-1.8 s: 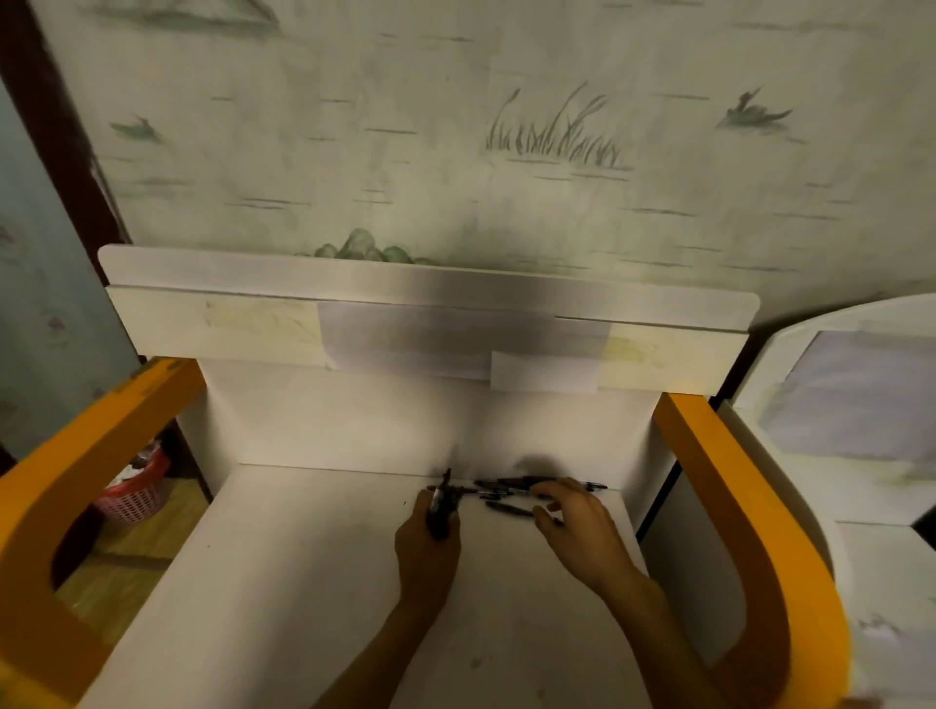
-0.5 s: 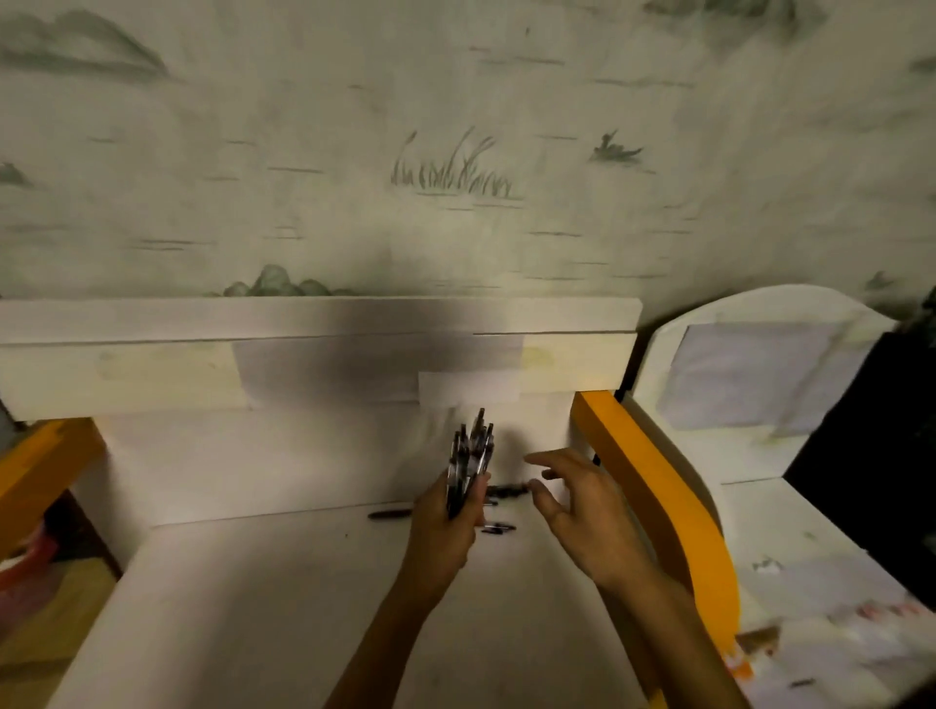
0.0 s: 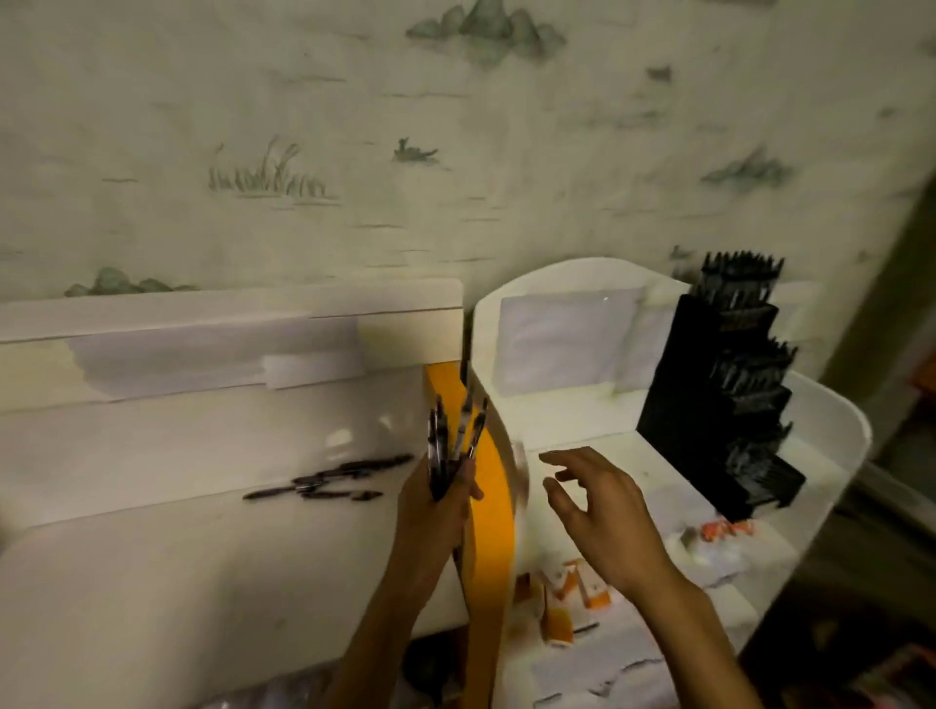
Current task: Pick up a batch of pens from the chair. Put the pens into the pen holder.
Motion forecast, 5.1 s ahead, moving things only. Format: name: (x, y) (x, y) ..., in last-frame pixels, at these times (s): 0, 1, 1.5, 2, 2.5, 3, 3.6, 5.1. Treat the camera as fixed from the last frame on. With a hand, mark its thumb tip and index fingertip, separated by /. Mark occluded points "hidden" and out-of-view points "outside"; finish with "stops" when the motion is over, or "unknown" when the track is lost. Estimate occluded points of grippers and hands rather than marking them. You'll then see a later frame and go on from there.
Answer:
bunch of black pens: (450, 443) (737, 460) (774, 432) (808, 427) (762, 435) (742, 430) (737, 427) (758, 418)
black pen: hidden hidden hidden (822, 412) (821, 426) (775, 435) (761, 441) hidden
left hand: (469, 461)/(474, 491) (755, 470)/(755, 486) (787, 443)/(792, 457) (824, 433)/(835, 448) (778, 437)/(779, 450) (756, 432)/(751, 434) (753, 432)/(744, 429) (773, 428)/(779, 444)
right hand: (542, 480)/(537, 455) (816, 501)/(800, 482) (821, 445)/(805, 427) (832, 419)/(828, 421) (828, 401)/(823, 403) (774, 431)/(780, 438) (762, 442)/(764, 448) (798, 412)/(798, 413)

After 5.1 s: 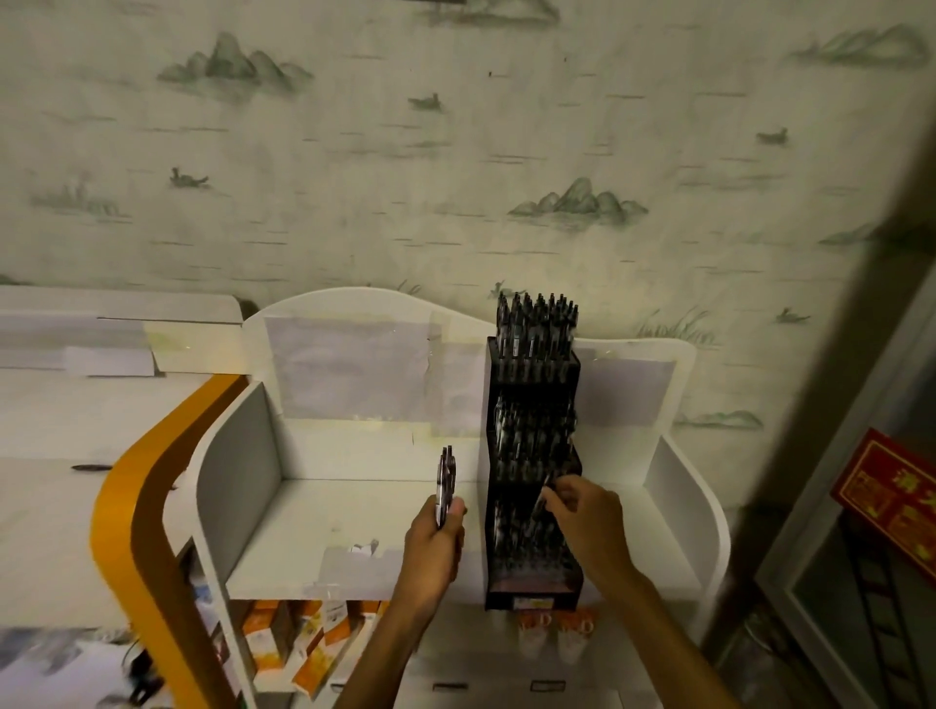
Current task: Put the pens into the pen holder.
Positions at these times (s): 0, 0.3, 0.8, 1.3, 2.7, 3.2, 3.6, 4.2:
bunch of black pens: (445, 485) (455, 487) (453, 479) (463, 482) (460, 486) (459, 479) (464, 487) (479, 488)
black pen: (543, 497) (536, 516) (528, 532) (539, 542) hidden hidden hidden hidden
black pen: hidden hidden hidden hidden (548, 509) (546, 518) (543, 531) (548, 545)
left hand: (460, 500)/(461, 521) (471, 497)/(475, 514) (457, 490)/(473, 495) (468, 490)/(486, 493) (464, 491)/(479, 492) (462, 485)/(478, 486) (468, 492)/(482, 492) (486, 496)/(505, 497)
right hand: (543, 491)/(548, 493) (536, 511)/(541, 519) (527, 528)/(534, 539) (539, 532)/(547, 546) (549, 496)/(552, 506) (546, 508)/(551, 521) (544, 525)/(546, 531) (545, 538)/(556, 557)

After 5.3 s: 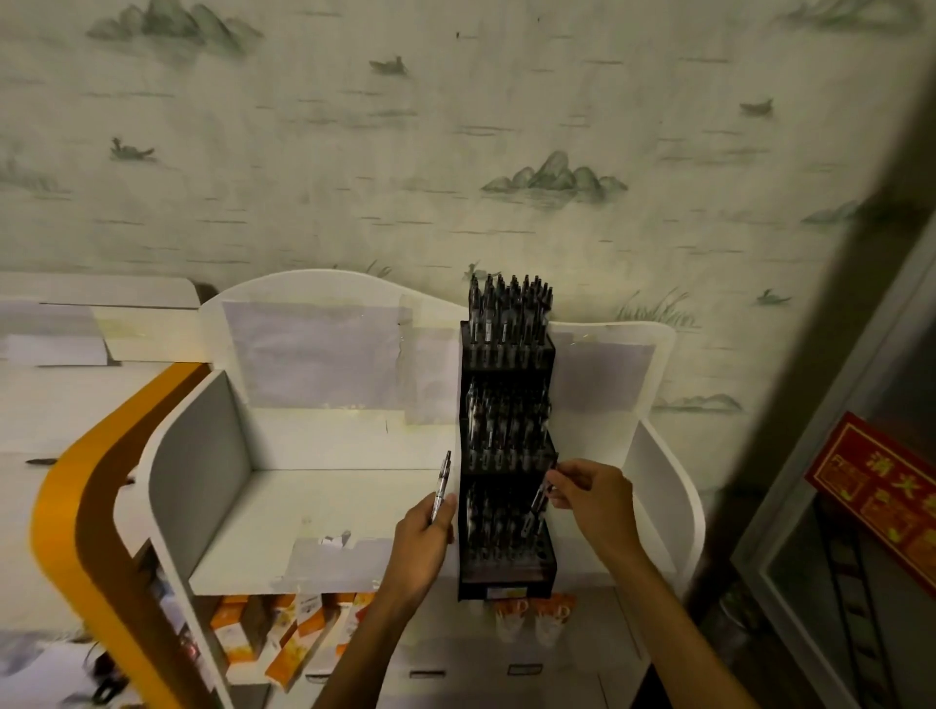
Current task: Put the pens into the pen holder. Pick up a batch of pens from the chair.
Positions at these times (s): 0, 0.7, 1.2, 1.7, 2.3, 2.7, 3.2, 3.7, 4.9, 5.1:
bunch of black pens: (440, 487) (456, 482) (455, 485) (481, 486) hidden hidden hidden hidden hidden hidden
black pen: (537, 501) (534, 504) (528, 529) hidden hidden hidden hidden hidden hidden hidden
black pen: hidden hidden hidden hidden (512, 494) (550, 501) (546, 507) (542, 529) hidden hidden
left hand: (452, 494)/(454, 525) (461, 490)/(458, 515) (465, 493)/(461, 516) (483, 494)/(485, 507) (499, 512)/(488, 512) (475, 501)/(474, 500) (468, 509)/(467, 502) (462, 506)/(461, 499) outside outside
right hand: (551, 473)/(548, 472) (534, 487)/(534, 488) (527, 520)/(532, 535) (516, 480)/(509, 477) (536, 460)/(534, 463) (546, 485)/(553, 503) (543, 496)/(547, 512) (532, 518)/(566, 544) outside outside

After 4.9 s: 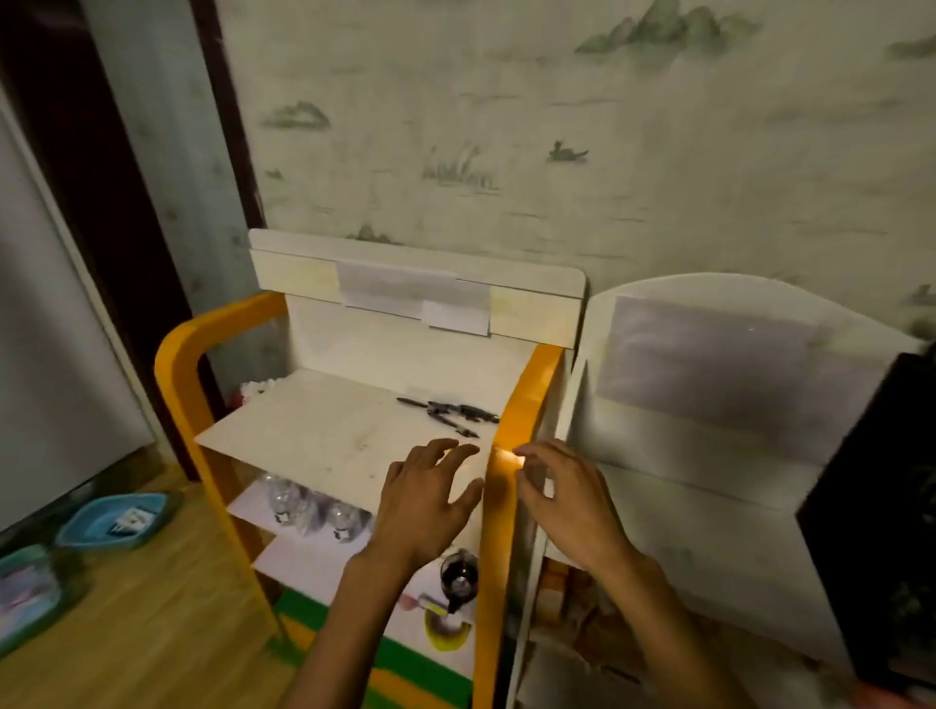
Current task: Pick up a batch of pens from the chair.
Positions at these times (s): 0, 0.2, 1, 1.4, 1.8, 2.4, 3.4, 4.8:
bunch of black pens: (450, 414) (450, 414) (450, 414) (450, 414) (450, 414) (452, 408) (416, 399) (362, 383)
left hand: (481, 478)/(475, 447) (423, 460)/(425, 434) (399, 400)/(403, 388) (414, 414)/(418, 389) (419, 422)/(425, 398) (456, 436)/(470, 406) (415, 421)/(413, 417) (382, 399)/(384, 396)
right hand: (517, 471)/(509, 450) (442, 455)/(438, 435) (432, 404)/(438, 391) (457, 413)/(463, 406) (464, 422)/(473, 418) (468, 419)/(477, 414) (453, 419)/(461, 414) (431, 400)/(437, 393)

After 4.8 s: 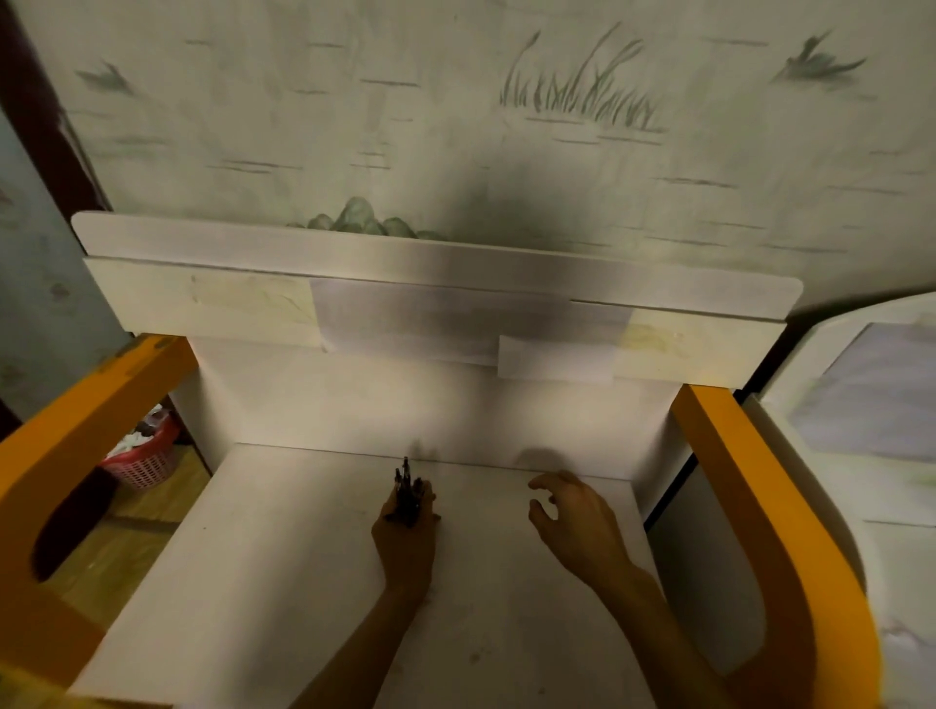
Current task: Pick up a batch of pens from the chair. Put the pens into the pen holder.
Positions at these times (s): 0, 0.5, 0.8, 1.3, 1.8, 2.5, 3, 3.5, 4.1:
bunch of black pens: (407, 494) (412, 481) (450, 478) (733, 611) outside outside outside outside outside
left hand: (425, 494)/(422, 487) (432, 485)/(420, 478) (465, 482)/(467, 505) (740, 629)/(736, 628) outside outside outside outside outside
right hand: (530, 498)/(528, 479) (531, 500)/(533, 479) (560, 515)/(560, 486) outside/(888, 671) outside outside outside outside outside

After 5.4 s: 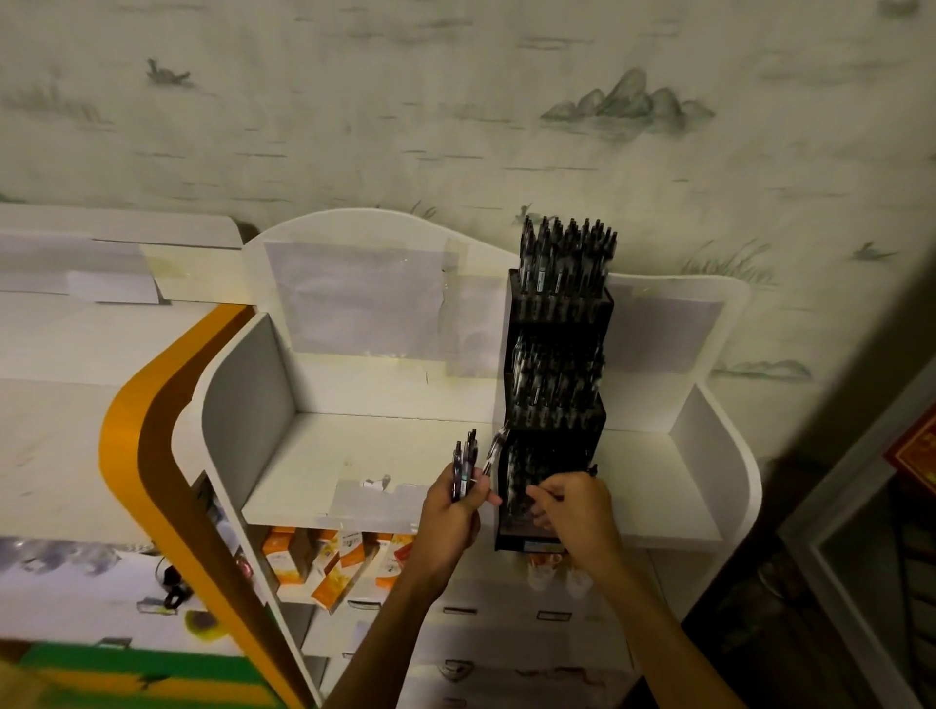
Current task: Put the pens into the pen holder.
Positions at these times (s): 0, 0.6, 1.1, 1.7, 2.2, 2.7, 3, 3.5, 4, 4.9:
bunch of black pens: (468, 465) (478, 469) (457, 459) (469, 455) (501, 461) (514, 466) (475, 459) (473, 461) (485, 464) (516, 476)
black pen: hidden (527, 460) (544, 470) (530, 500) hidden hidden hidden hidden hidden hidden
black pen: hidden hidden hidden hidden hidden (535, 460) (549, 471) (557, 478) (547, 494) hidden
left hand: (480, 474)/(484, 474) (494, 474)/(501, 480) (464, 476)/(472, 484) (474, 464)/(483, 473) (503, 473)/(518, 484) (519, 478)/(532, 492) (483, 467)/(495, 480) (476, 470)/(488, 473) (489, 473)/(500, 472) (533, 478)/(545, 476)
right hand: (529, 487)/(530, 500) (539, 444)/(534, 442) (543, 462)/(545, 471) (526, 490)/(530, 502) (538, 455)/(532, 448) (543, 455)/(541, 449) (576, 444)/(577, 439) (563, 467)/(562, 454) (545, 482)/(546, 494) (559, 455)/(552, 454)

